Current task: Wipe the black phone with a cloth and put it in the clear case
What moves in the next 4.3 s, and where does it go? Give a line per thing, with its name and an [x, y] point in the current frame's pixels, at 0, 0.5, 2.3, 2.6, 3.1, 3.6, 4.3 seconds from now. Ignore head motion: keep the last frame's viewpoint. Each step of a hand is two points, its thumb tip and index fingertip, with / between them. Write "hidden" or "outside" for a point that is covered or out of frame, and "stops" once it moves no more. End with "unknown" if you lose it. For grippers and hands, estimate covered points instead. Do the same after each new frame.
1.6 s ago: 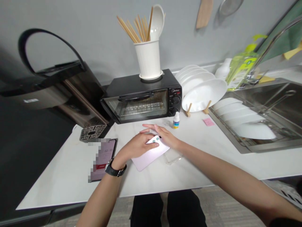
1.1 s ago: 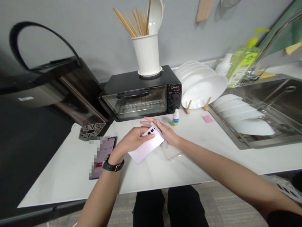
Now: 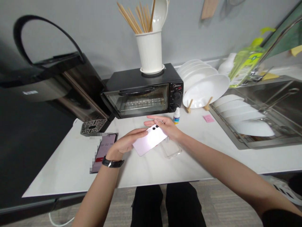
pink-backed phone with black screen: [150, 140] [150, 136] [153, 152] [158, 137] [153, 153] [154, 142] [157, 128]
light gray cleaning cloth: [159, 122] [155, 121] hidden [161, 139] [154, 143] [144, 148] [159, 123]
left hand: [150, 133]/[153, 132] [142, 127]/[154, 132] [153, 155]/[163, 144] [155, 160]/[161, 147] [153, 156]/[161, 145] [149, 142]/[159, 147] [158, 143]/[160, 120]
right hand: [154, 119]/[146, 117] [156, 118]/[149, 120] [145, 155]/[134, 143] [141, 176]/[127, 160] [144, 156]/[132, 137] [149, 146]/[137, 140] [156, 121]/[155, 127]

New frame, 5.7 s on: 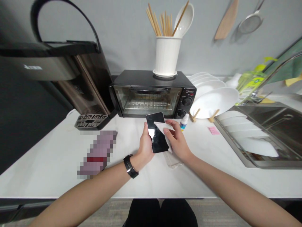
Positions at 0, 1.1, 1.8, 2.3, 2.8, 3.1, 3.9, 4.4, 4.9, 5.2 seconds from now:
pink-backed phone with black screen: [158, 132] [162, 132] [160, 131] [161, 138] [161, 136] [154, 127] [164, 139] [148, 124] [156, 129] [153, 127]
light gray cleaning cloth: [163, 128] hidden [172, 126] [157, 129] [159, 127] [157, 130] [160, 126] [153, 134] [152, 135] [154, 130]
left hand: [147, 123]/[163, 123] [157, 119]/[162, 119] [150, 118]/[160, 114] [152, 119]/[162, 115] [152, 118]/[162, 114] [145, 114]/[152, 108] [157, 123]/[163, 118] [138, 115]/[143, 108] [146, 116]/[153, 110] [144, 114]/[148, 106]

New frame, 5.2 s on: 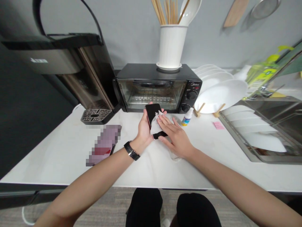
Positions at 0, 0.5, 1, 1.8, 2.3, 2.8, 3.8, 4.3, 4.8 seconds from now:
pink-backed phone with black screen: [156, 121] [155, 120] [165, 132] [163, 129] [155, 122] [154, 121] [153, 121] [164, 134] [164, 132]
light gray cleaning cloth: [158, 124] [155, 132] [162, 119] [162, 117] [162, 120] [163, 117] [152, 134] [162, 123] [163, 117]
left hand: [148, 108]/[152, 101] [146, 108]/[151, 100] [158, 114]/[163, 107] [156, 113]/[165, 110] [144, 109]/[151, 104] unknown
right hand: [159, 137]/[153, 120] [157, 144]/[147, 132] [160, 136]/[155, 118] [161, 133]/[157, 115] [156, 139]/[158, 117] [157, 137]/[162, 113] [154, 153]/[146, 130] [156, 142]/[155, 118] [159, 134]/[162, 111]

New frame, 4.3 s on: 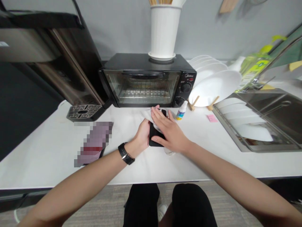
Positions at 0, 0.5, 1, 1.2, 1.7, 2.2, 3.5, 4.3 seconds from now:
pink-backed phone with black screen: [158, 129] [157, 127] [147, 118] [155, 125] [143, 114] [159, 131] [147, 118] [146, 117]
light gray cleaning cloth: [155, 118] [157, 112] [148, 126] [156, 115] [147, 132] [157, 114] [149, 127] [147, 128]
left hand: [152, 109]/[156, 102] [151, 107]/[157, 102] [137, 106]/[143, 99] [145, 106]/[152, 99] [130, 103]/[134, 96] [152, 111]/[161, 107] [137, 105]/[145, 101] [135, 105]/[143, 99]
right hand: [149, 138]/[148, 113] [152, 129]/[155, 105] [148, 142]/[142, 124] [151, 132]/[150, 109] [147, 148]/[141, 132] [151, 134]/[152, 110] [148, 145]/[143, 128] [148, 144]/[138, 131]

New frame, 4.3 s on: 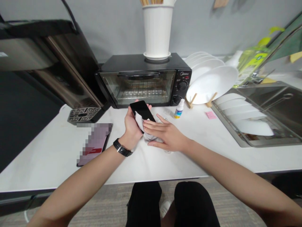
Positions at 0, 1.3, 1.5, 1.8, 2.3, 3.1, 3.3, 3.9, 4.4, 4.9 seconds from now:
pink-backed phone with black screen: [144, 117] [151, 123] [143, 118] [155, 126] [157, 128] [147, 119] [142, 116] [141, 116] [145, 118] hidden
light gray cleaning cloth: [145, 127] [148, 127] [150, 123] [150, 118] [156, 113] [146, 128] [151, 120] [149, 123] [146, 129] [150, 120]
left hand: [132, 105]/[140, 99] [142, 109]/[148, 102] [136, 106]/[142, 100] [148, 109]/[153, 103] [149, 111]/[154, 105] [135, 107]/[142, 99] [132, 106]/[140, 99] [130, 106]/[138, 97] [134, 108]/[141, 100] unknown
right hand: [147, 143]/[136, 131] [147, 143]/[138, 128] [148, 137]/[141, 124] [148, 136]/[144, 119] [150, 130]/[149, 113] [147, 143]/[138, 128] [149, 134]/[143, 121] [150, 134]/[142, 126] [148, 140]/[140, 133] [148, 139]/[140, 124]

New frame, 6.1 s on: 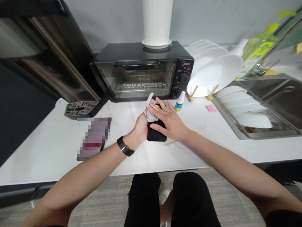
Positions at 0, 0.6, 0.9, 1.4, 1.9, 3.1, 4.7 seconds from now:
pink-backed phone with black screen: [157, 124] [156, 122] [143, 108] [150, 116] [155, 120] hidden [160, 125]
light gray cleaning cloth: [151, 109] [151, 109] [146, 124] [146, 117] [149, 113] [149, 116] [153, 111]
left hand: [151, 105]/[156, 100] [150, 104]/[155, 96] [128, 98]/[138, 90] [142, 101]/[146, 94] [146, 103]/[155, 98] unknown
right hand: [149, 126]/[145, 108] [151, 124]/[145, 109] [151, 129]/[141, 125] [148, 133]/[139, 122] [149, 128]/[143, 118] [149, 130]/[142, 122] [156, 119]/[146, 108]

